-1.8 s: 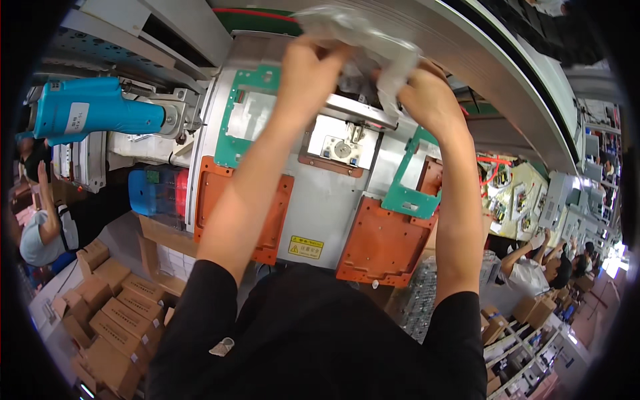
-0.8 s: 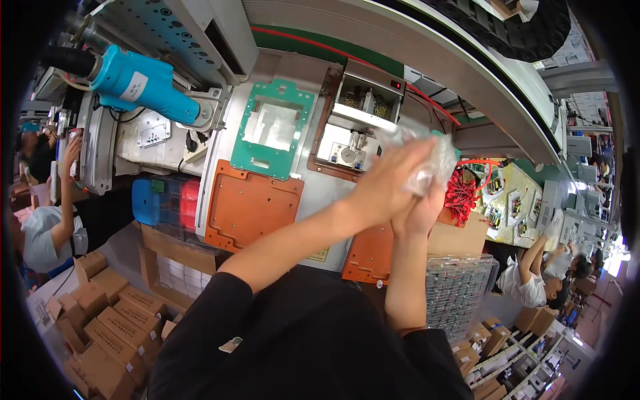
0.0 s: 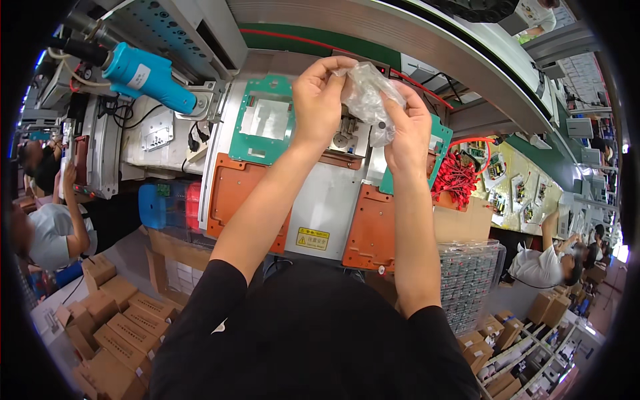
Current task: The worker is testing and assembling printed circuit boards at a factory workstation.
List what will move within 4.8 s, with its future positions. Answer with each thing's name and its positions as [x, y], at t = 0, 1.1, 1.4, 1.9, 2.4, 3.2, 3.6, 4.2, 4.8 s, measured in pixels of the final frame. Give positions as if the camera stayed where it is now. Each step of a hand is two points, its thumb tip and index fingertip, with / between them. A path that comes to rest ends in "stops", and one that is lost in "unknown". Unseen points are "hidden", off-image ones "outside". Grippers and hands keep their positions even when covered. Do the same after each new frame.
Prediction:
clear plastic bag: [371, 97] [234, 125] [213, 132] [221, 113] [177, 96] [186, 39] stops
white housing plate: [157, 131] [157, 131] [157, 131] [157, 131] [157, 131] [157, 131] [157, 131] [172, 113] [117, 230]
left hand: [344, 72]/[352, 64] [185, 153]/[192, 172] [201, 119]/[207, 125] [216, 102]/[228, 98] [167, 94]/[174, 91] [263, 158]/[267, 145] [210, 152]/[209, 147] [191, 119]/[190, 112] [138, 250]/[127, 247]
right hand: [382, 98]/[383, 84] [338, 204]/[330, 186] [353, 210]/[348, 193] [351, 210]/[345, 192] [338, 226]/[333, 211] [450, 102]/[453, 88] [397, 169]/[386, 166] [263, 218]/[246, 210] [235, 140]/[215, 120]

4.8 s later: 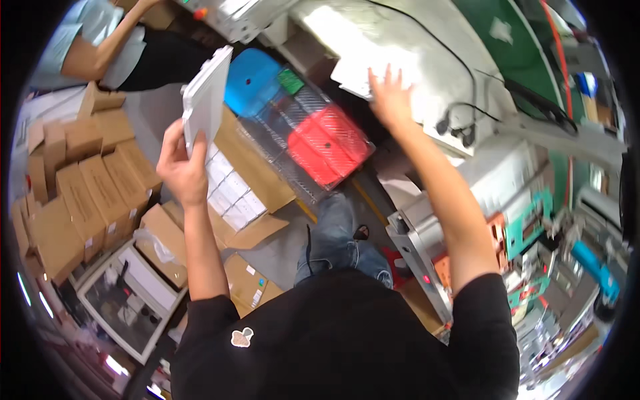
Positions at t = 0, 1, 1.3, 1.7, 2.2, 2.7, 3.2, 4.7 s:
white housing plate: [206, 100] [452, 282] [443, 260] [545, 340] stops
white housing plate: [372, 77] [470, 309] [467, 318] [457, 305] [456, 319] [452, 223] [527, 333] [527, 333]
clear plastic tray: [458, 368] [458, 368] [458, 368] [458, 368] [429, 352] outside outside hidden
left hand: [200, 130]/[187, 117] [382, 163]/[404, 154] [365, 162]/[389, 149] [425, 228]/[449, 223] [442, 239]/[459, 238] [441, 177]/[454, 176] [378, 289]/[379, 301] [367, 322]/[376, 329]
right hand: [370, 97]/[371, 64] [432, 263]/[446, 252] [427, 259]/[440, 248] [434, 240]/[450, 231] [383, 321]/[399, 328] [398, 368]/[399, 371] [257, 375]/[255, 379] [428, 361]/[431, 360]

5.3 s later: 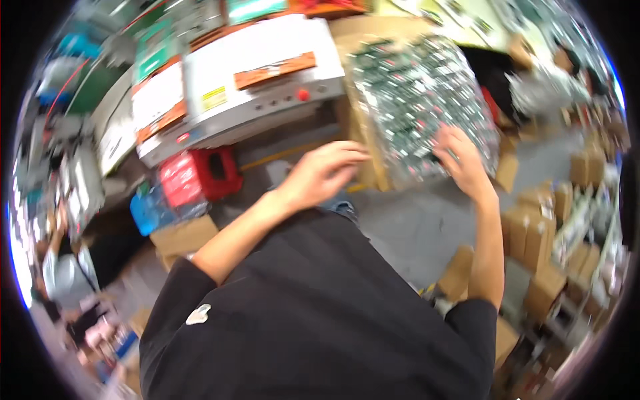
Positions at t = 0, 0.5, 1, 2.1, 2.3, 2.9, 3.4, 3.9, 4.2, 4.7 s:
narrow green circuit board: hidden [299, 59] [297, 78] [287, 64] stops
narrow green circuit board: hidden hidden hidden hidden hidden [420, 167] [336, 113] [182, 91] [183, 92] [167, 112]
green hinged fixture frame: [255, 8] [255, 8] [255, 8] [255, 8] [287, 49] [257, 35] stops
left hand: [351, 171]/[368, 158] [299, 65]/[298, 59] [287, 87]/[289, 75] [312, 111]/[304, 108] [298, 98]/[287, 91] [273, 88]/[267, 84] [332, 109]/[323, 75] [226, 74]/[221, 74] [243, 74]/[234, 73] [258, 106]/[241, 104]
right hand: [436, 152]/[437, 147] [332, 60]/[327, 55] [323, 81]/[316, 69] [341, 92]/[328, 84] [331, 105]/[314, 95] [423, 171]/[421, 164] [380, 101]/[373, 96] [255, 65]/[249, 58] [273, 68]/[265, 61] [253, 29]/[245, 21]

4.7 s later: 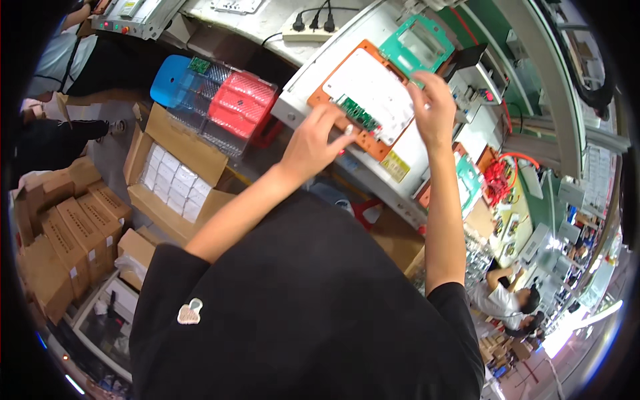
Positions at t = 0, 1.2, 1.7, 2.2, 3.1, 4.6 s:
green hinged fixture frame: [417, 47] [405, 43] [411, 50] stops
left hand: [350, 134]/[343, 117] [323, 130]/[321, 118] [261, 97]/[261, 88] [227, 55]/[232, 53] [329, 43]/[328, 34] [352, 33]/[365, 17]
right hand: [412, 86]/[417, 75] [431, 36]/[433, 22] [428, 161]/[424, 155] [348, 203]/[337, 208] [398, 107]/[395, 102] unknown

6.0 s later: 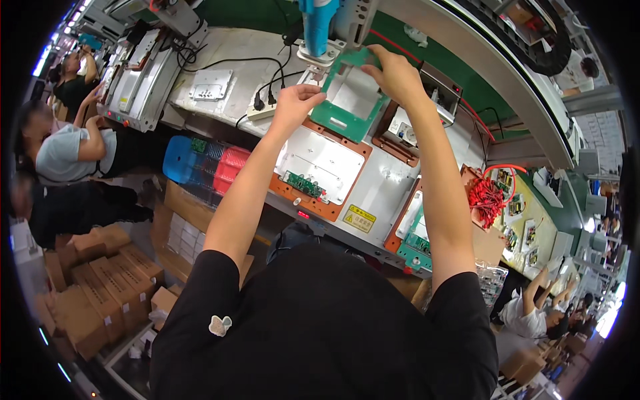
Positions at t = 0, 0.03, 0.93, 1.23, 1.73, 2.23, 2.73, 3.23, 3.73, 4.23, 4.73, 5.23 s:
narrow green circuit board: [304, 186] [304, 186] [304, 186] [304, 186] [304, 186] [304, 186] [304, 186] [304, 186] [304, 186] [304, 186] [304, 186] [291, 160]
green hinged fixture frame: [352, 94] [352, 94] [338, 91] [353, 82] [365, 89] [358, 85] stops
left hand: [324, 97]/[321, 91] [323, 97]/[321, 92] [302, 96]/[299, 92] [299, 102]/[296, 94] [308, 142]/[304, 129] [308, 147]/[306, 131] [302, 141]/[304, 127] [299, 134]/[304, 123] [257, 129]/[265, 117] [266, 136]/[271, 127] [238, 165]/[242, 161] [313, 154]/[319, 144]
right hand: [366, 66]/[374, 48] [364, 67]/[372, 49] [337, 55]/[340, 44] [371, 55]/[375, 45] [382, 87]/[382, 75] [377, 117]/[376, 106] [403, 134]/[401, 127] [385, 146]/[382, 140] [353, 239]/[349, 242] [361, 239]/[357, 239] [342, 207]/[340, 202] [348, 169]/[347, 157]

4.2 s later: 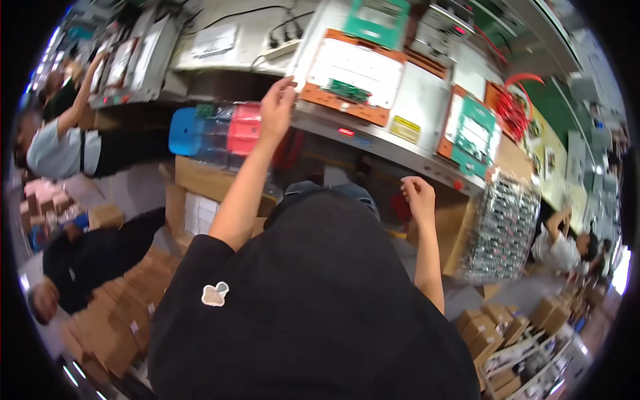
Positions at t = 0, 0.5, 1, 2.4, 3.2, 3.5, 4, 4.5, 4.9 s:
narrow green circuit board: [349, 91] [349, 91] [357, 86] hidden [341, 70] stops
power board with yellow transformer: [206, 110] [206, 110] [206, 110] [212, 109] [401, 172] [467, 136] [458, 113] [455, 104] [460, 108]
left hand: [291, 87]/[293, 79] [265, 123]/[268, 118] [350, 91]/[355, 80] [223, 116]/[215, 111] [404, 165]/[406, 175] [435, 108]/[436, 101] [435, 117]/[439, 106] [431, 107]/[434, 97] [342, 108]/[341, 108]
right hand: [405, 179]/[401, 180] [393, 137]/[392, 132] [388, 102]/[385, 90] [356, 186]/[351, 183] [417, 191]/[411, 153] [463, 159]/[469, 140] [453, 125]/[462, 112] [454, 116]/[463, 104] [460, 101]/[458, 97]

